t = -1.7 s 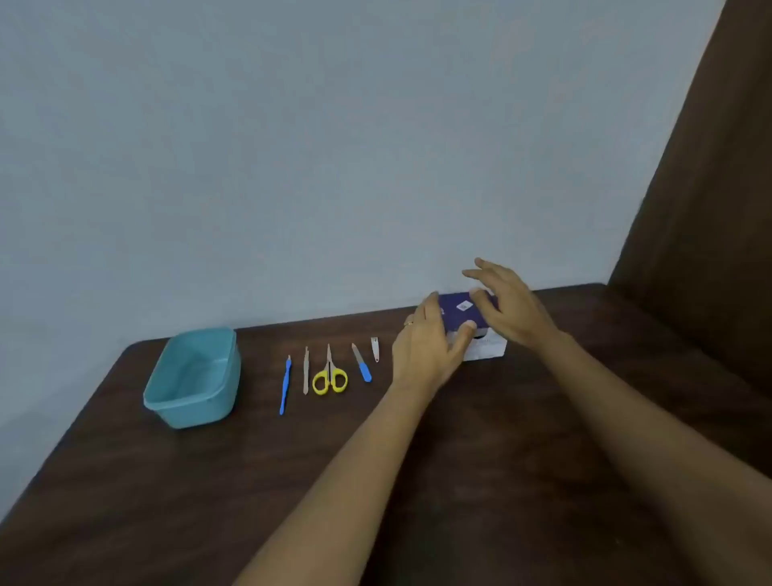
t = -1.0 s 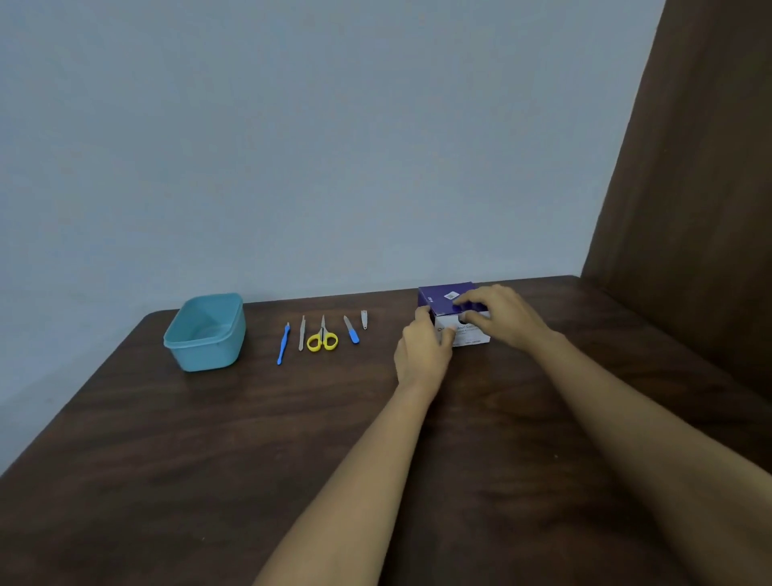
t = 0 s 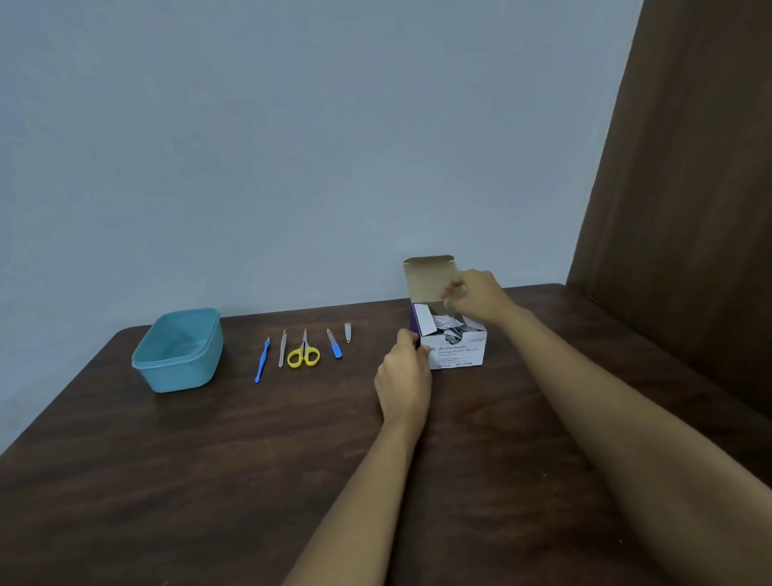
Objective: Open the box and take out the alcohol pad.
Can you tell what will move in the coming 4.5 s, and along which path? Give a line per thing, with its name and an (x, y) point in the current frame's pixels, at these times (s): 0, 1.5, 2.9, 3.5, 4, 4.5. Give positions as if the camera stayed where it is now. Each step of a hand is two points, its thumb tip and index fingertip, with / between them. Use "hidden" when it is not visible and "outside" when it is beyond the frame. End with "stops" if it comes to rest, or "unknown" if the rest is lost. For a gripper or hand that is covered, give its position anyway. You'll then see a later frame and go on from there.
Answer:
printed alcohol pad wrapper: hidden (453, 306) (376, 372) stops
left hand: (421, 343)/(415, 342) (414, 339)/(409, 335) (378, 368)/(371, 371) (377, 373)/(372, 367) (374, 365)/(374, 368) (372, 360)/(363, 364)
right hand: (452, 304)/(444, 302) (483, 292)/(476, 299) (401, 360)/(391, 363) (388, 376)/(389, 372) (399, 372)/(390, 378) (424, 360)/(415, 364)

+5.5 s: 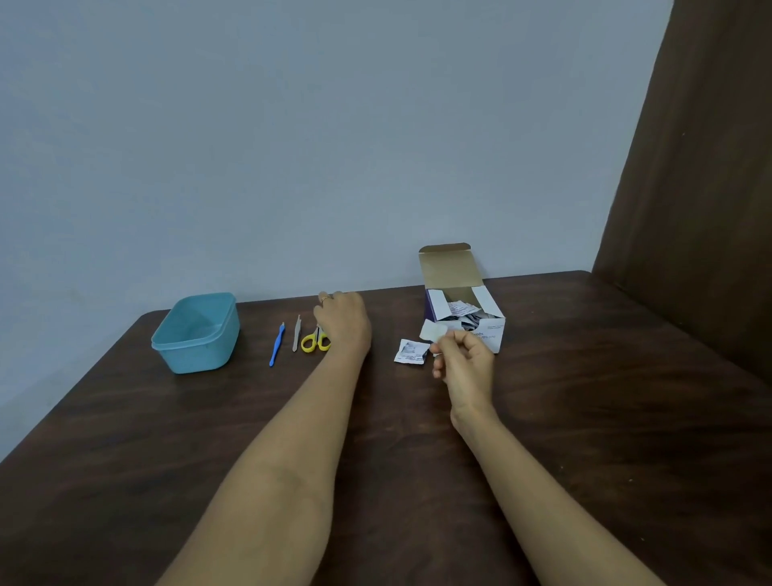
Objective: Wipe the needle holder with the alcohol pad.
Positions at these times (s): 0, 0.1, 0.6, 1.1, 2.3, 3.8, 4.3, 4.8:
white alcohol pad: (432, 331) (432, 331) (430, 340) (404, 353) (376, 383) (397, 361) (407, 355) (396, 359)
silver nail clipper: hidden hidden (374, 307) (367, 369) (367, 367) (377, 366) (393, 371) (392, 375)
left hand: (353, 315)/(343, 309) (352, 315)/(344, 309) (376, 316)/(370, 316) (374, 366)/(371, 359) (373, 370)/(366, 358) (382, 374)/(378, 363) (395, 385)/(393, 385) (397, 383)/(395, 382)
right hand: (442, 343)/(435, 343) (441, 342)/(435, 342) (440, 347)/(444, 349) (414, 356)/(414, 344) (375, 389)/(377, 377) (396, 365)/(415, 367) (403, 356)/(408, 344) (394, 362)/(393, 355)

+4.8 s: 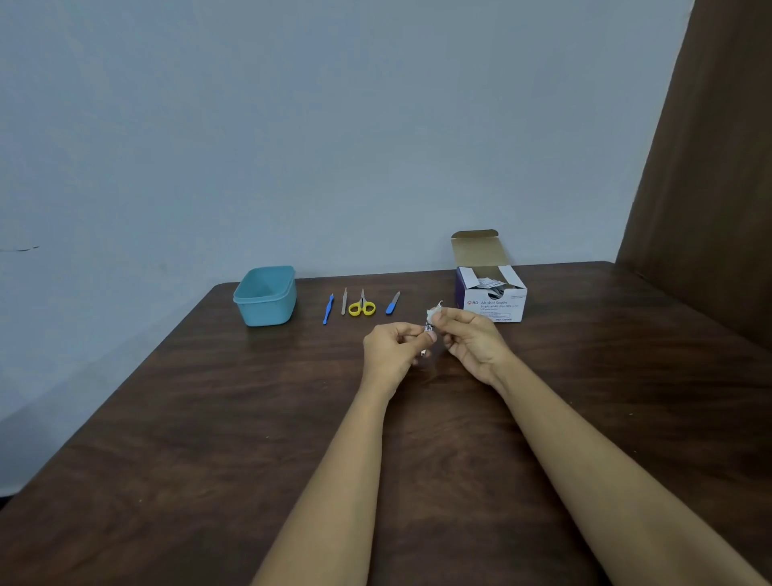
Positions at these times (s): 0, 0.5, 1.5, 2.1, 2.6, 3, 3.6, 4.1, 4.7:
right hand: (431, 318)/(431, 312) (429, 318)/(425, 321) (434, 326)/(449, 314) (433, 327)/(450, 320) (432, 328)/(445, 312) (439, 317)/(448, 306) (436, 319)/(434, 316) (433, 316)/(434, 314) (432, 317)/(437, 306)

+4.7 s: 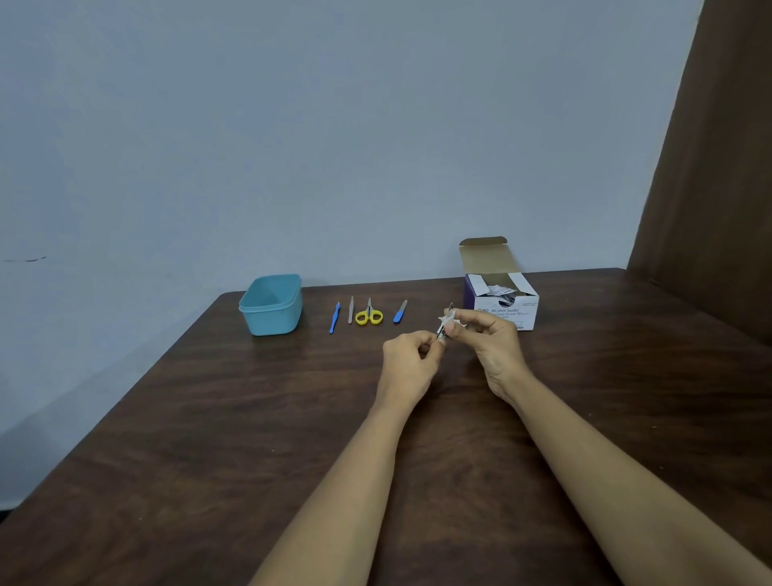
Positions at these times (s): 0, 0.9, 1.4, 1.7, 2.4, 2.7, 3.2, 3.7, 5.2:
silver nail clipper: (442, 330) (439, 334) (439, 336) (442, 336) (446, 334) (447, 336) (449, 336) (453, 342) (439, 317)
left hand: (441, 338)/(444, 354) (439, 339)/(443, 354) (439, 341)/(441, 359) (440, 341)/(445, 351) (441, 341)/(446, 344) (441, 342)/(447, 347) (442, 340)/(447, 345) (449, 347)/(452, 353) (435, 329)/(449, 334)
right hand: (442, 326)/(446, 314) (438, 329)/(439, 323) (436, 333)/(442, 328) (444, 323)/(442, 325) (449, 319)/(448, 317) (449, 324)/(455, 308) (457, 310)/(466, 304) (451, 322)/(460, 312) (446, 331)/(444, 311)

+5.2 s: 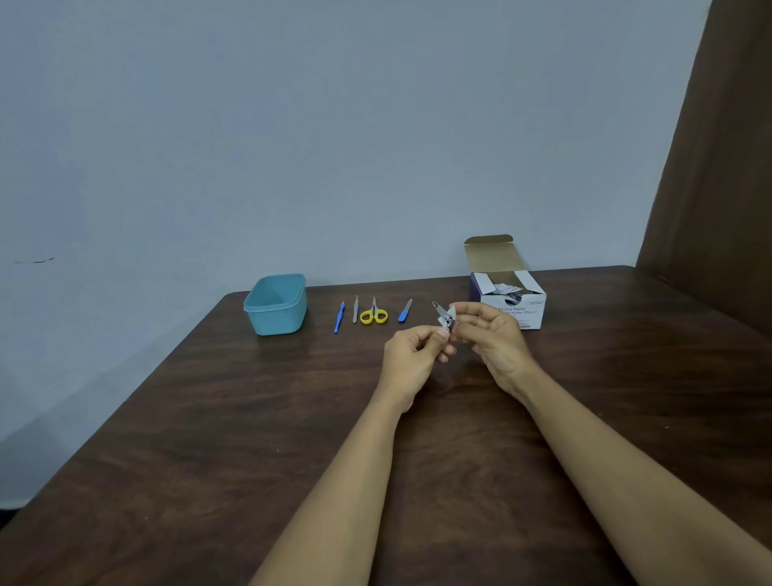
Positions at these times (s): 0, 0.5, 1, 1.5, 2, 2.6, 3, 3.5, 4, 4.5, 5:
left hand: (441, 329)/(456, 334) (443, 328)/(456, 332) (442, 328)/(454, 333) (443, 330)/(455, 338) (443, 330)/(455, 340) (445, 330)/(455, 339) (449, 326)/(457, 337) (449, 333)/(457, 346) (452, 339)/(461, 347) (454, 339)/(431, 330) (453, 343)/(430, 328)
right hand: (452, 331)/(450, 311) (455, 317)/(453, 312) (463, 308)/(452, 318) (450, 326)/(449, 320) (450, 327)/(451, 319) (450, 325)/(446, 327) (447, 326)/(443, 327) (447, 322)/(445, 326) (449, 319)/(446, 328) (445, 318)/(446, 346) (449, 321)/(442, 339)

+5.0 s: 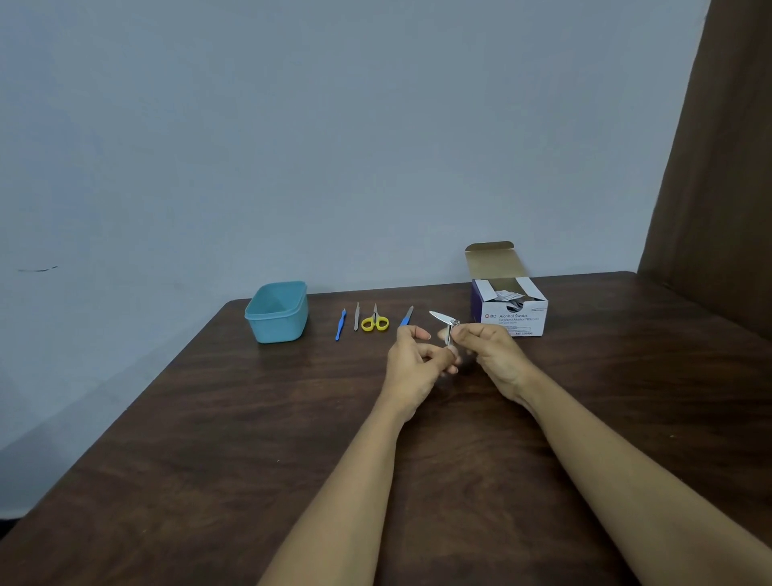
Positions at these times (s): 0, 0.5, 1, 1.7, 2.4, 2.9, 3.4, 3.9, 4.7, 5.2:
white alcohol pad: (446, 333) (448, 333) (452, 334) (455, 348) (442, 344) (444, 346) (441, 346) (443, 351) (431, 326) (432, 330)
silver nail clipper: (448, 321) (446, 325) (443, 320) (424, 327) (422, 327) (428, 327) (424, 325) (425, 325) (418, 321) (415, 322)
left hand: (454, 350)/(430, 335) (456, 350)/(431, 336) (452, 336)/(443, 331) (436, 327)/(440, 323) (433, 330)/(436, 325) (436, 334)/(438, 329) (437, 331)/(438, 326) (434, 333)/(438, 330) (430, 328)/(433, 326) (428, 327)/(430, 325)
right hand: (450, 328)/(442, 346) (446, 330)/(440, 341) (450, 323)/(439, 346) (447, 318)/(442, 350) (440, 338)/(437, 346) (439, 340)/(438, 354) (437, 341)/(437, 347) (439, 331)/(437, 358) (437, 335)/(431, 325) (437, 334)/(431, 328)

